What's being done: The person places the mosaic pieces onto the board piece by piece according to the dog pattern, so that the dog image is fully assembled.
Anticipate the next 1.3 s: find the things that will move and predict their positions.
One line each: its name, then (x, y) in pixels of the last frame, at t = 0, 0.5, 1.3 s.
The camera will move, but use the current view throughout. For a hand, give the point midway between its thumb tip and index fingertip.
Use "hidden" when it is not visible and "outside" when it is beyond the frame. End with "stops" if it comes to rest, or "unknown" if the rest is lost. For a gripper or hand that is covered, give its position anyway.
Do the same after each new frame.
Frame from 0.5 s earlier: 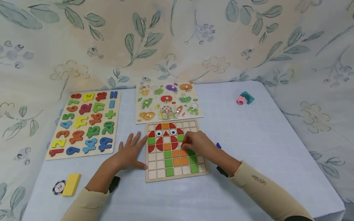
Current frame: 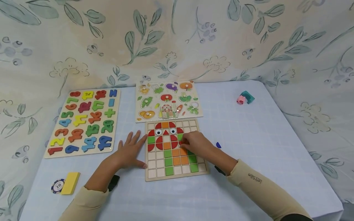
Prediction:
small dark blue semicircle mosaic piece: (218, 145) (211, 147) (199, 152)
right hand: (182, 146) (213, 142) (200, 154)

